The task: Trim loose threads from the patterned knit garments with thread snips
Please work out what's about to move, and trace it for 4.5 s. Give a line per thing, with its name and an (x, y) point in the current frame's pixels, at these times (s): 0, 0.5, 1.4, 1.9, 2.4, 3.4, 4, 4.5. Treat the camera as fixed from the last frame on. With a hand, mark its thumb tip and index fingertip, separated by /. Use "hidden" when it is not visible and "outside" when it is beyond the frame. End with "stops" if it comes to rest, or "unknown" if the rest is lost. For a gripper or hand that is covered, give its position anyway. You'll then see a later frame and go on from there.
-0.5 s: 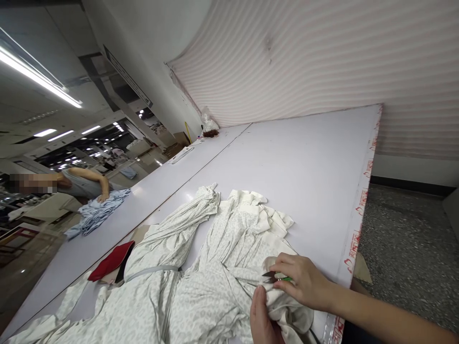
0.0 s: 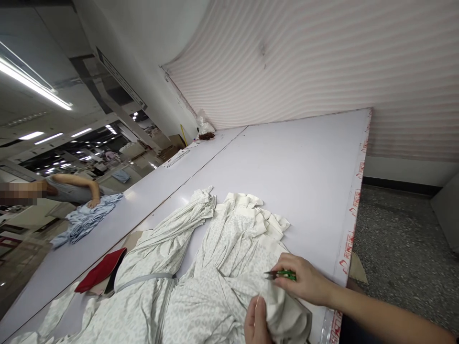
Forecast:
green thread snips: (281, 274) (284, 241) (288, 272) (295, 253) (290, 271) (280, 256) (280, 240) (267, 236)
white patterned knit garments: (234, 275) (239, 271) (237, 280) (238, 278) (236, 275) hidden (233, 259) (234, 263)
right hand: (275, 280)/(271, 281) (285, 247)/(280, 246) (294, 277)/(283, 274) (289, 260)/(290, 258) (291, 278)/(286, 270) (272, 258)/(270, 257) (275, 241)/(274, 244) (265, 241)/(261, 243)

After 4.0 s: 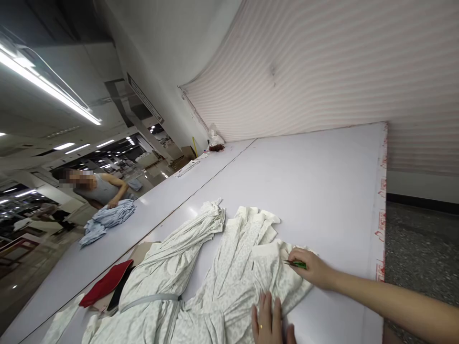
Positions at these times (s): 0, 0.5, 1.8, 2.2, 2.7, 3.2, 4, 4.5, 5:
green thread snips: (296, 264) (282, 259) (316, 305) (313, 303) (302, 303) (296, 302) (298, 303) (303, 306) (309, 275)
white patterned knit garments: (244, 283) (245, 288) (255, 303) (255, 301) (251, 302) (250, 303) (252, 302) (249, 301) (248, 292)
left hand: (281, 320)/(280, 301) (251, 306)/(248, 300) (284, 327)/(294, 333) (289, 318)/(289, 323) (286, 311)/(287, 308) (289, 315)/(290, 309) (292, 313)/(293, 311) (282, 308)/(283, 303) (270, 294)/(271, 296)
right hand: (291, 265)/(290, 268) (280, 264)/(275, 267) (311, 313)/(304, 316) (312, 311)/(301, 304) (300, 313)/(290, 301) (296, 310)/(288, 301) (298, 310)/(290, 305) (300, 310)/(290, 305) (298, 276)/(296, 275)

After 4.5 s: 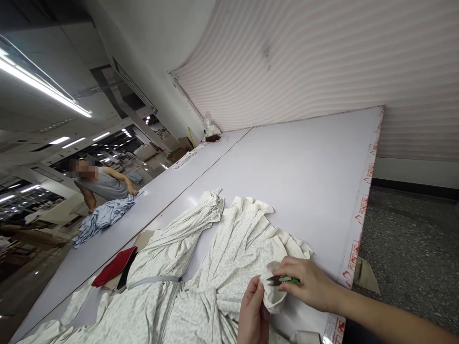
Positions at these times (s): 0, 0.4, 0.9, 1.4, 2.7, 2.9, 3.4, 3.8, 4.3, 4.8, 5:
green thread snips: (283, 280) (290, 255) (289, 247) (285, 273) (284, 278) (279, 276) (288, 289) (275, 225) (278, 255) (274, 264) (271, 262)
white patterned knit garments: (235, 277) (235, 270) (234, 267) (235, 277) (237, 279) (237, 279) (237, 280) (234, 271) stops
left hand: (263, 282)/(266, 278) (253, 271)/(256, 273) (266, 253)/(262, 259) unknown
right hand: (279, 283)/(272, 280) (281, 256)/(279, 255) (280, 257)/(280, 253) (284, 278)/(278, 279) (276, 284)/(271, 283) (271, 291)/(267, 278) (282, 295)/(278, 289) (273, 231)/(270, 230) (280, 260)/(273, 260) (271, 268)/(264, 263) (270, 266)/(264, 265)

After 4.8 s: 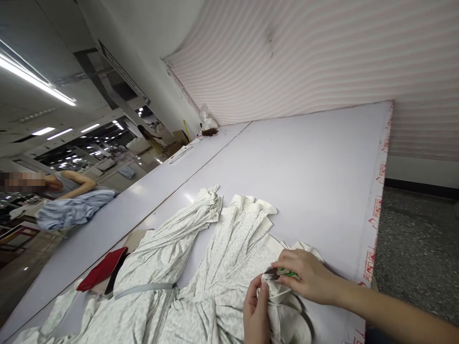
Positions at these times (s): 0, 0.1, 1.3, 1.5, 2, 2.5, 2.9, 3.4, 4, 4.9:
green thread snips: (280, 273) (277, 271) (285, 259) (270, 234) (272, 249) (276, 264) (275, 282) (289, 241) (287, 247) (306, 241)
white patterned knit garments: (232, 281) (232, 281) (234, 283) (232, 278) (230, 274) (227, 290) (226, 295) (233, 288) (233, 285) (235, 283)
left hand: (265, 281)/(267, 277) (266, 282)/(269, 278) (263, 299)/(264, 309) (263, 268)/(261, 263) (265, 256)/(258, 251) (257, 297)/(260, 292) (257, 297)/(263, 297) unknown
right hand: (277, 277)/(269, 271) (276, 275)/(268, 274) (277, 262)/(276, 260) (274, 242)/(270, 238) (269, 252)/(266, 250) (276, 268)/(269, 269) (272, 292)/(261, 285) (295, 248)/(285, 245) (293, 254)/(282, 251) (308, 247)/(302, 243)

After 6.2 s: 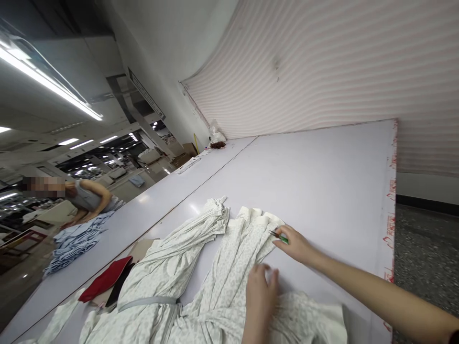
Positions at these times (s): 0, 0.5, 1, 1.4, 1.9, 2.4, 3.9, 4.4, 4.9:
green thread snips: (280, 237) (292, 271) (305, 270) (319, 289) (330, 301) (329, 295) (320, 305) (324, 320) (314, 282)
white patterned knit garments: (235, 289) (245, 286) (250, 299) (255, 312) (261, 329) (260, 327) (256, 332) (256, 336) (247, 334)
right hand: (274, 242)/(273, 240) (287, 271)/(281, 276) (300, 277)/(295, 280) (320, 296)/(300, 285) (320, 308)/(317, 302) (315, 298)/(316, 294) (322, 315)/(315, 313) (317, 326)/(303, 318) (314, 291)/(314, 287)

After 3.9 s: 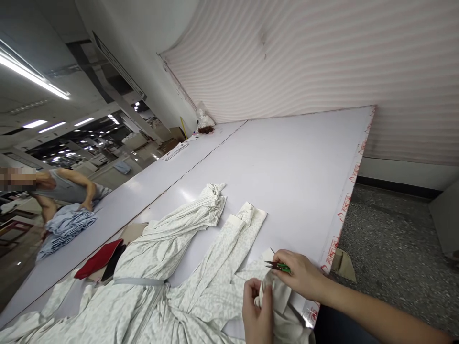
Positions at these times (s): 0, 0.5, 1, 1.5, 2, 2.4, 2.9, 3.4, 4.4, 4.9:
green thread snips: (279, 267) (280, 277) (278, 251) (273, 255) (272, 262) (268, 277) (265, 268) (254, 214) (248, 258) (255, 266)
white patterned knit garments: (226, 289) (225, 291) (219, 291) (220, 287) (216, 286) (213, 288) (214, 290) (216, 272) (212, 278) (207, 284)
left hand: (265, 285)/(266, 287) (267, 282)/(269, 280) (251, 279)/(249, 270) (260, 278)/(258, 275) (258, 290)/(258, 299) (250, 294)/(254, 296) (249, 283)/(250, 278) (277, 299)/(273, 300) (239, 272)/(236, 276) (236, 285)/(236, 271)
right hand: (279, 273)/(274, 272) (273, 281)/(265, 276) (278, 258)/(278, 255) (276, 262)/(263, 253) (269, 268)/(268, 267) (273, 284)/(264, 280) (262, 275)/(258, 272) (251, 221)/(251, 218) (246, 271)/(243, 264) (252, 276)/(248, 276)

